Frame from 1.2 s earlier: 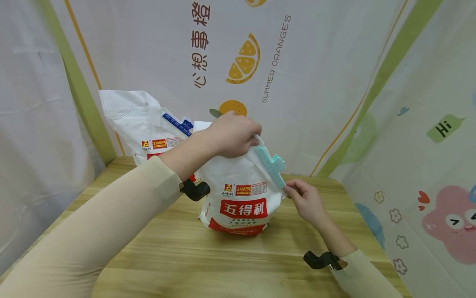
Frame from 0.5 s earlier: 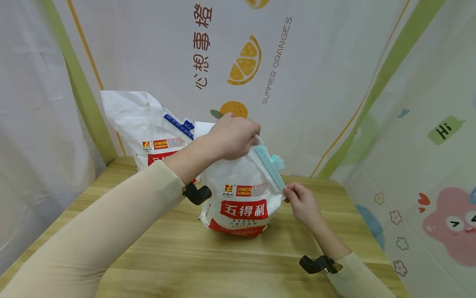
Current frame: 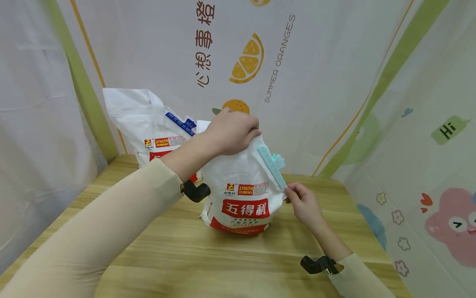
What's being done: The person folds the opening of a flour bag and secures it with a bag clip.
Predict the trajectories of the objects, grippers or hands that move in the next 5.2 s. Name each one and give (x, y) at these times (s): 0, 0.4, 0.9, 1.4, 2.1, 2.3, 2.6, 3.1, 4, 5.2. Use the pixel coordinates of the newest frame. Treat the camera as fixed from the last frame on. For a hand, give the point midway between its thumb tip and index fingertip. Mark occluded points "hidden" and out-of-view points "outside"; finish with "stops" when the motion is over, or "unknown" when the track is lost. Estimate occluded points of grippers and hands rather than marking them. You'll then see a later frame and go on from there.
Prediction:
left hand: (254, 135) (236, 131) (227, 128) (228, 131) (231, 123) (211, 125) (210, 176) (208, 170) (221, 202) (220, 207)
right hand: (281, 190) (281, 191) (280, 191) (279, 191) (279, 191) (275, 192) (273, 191) (275, 189) (262, 208) (258, 212)

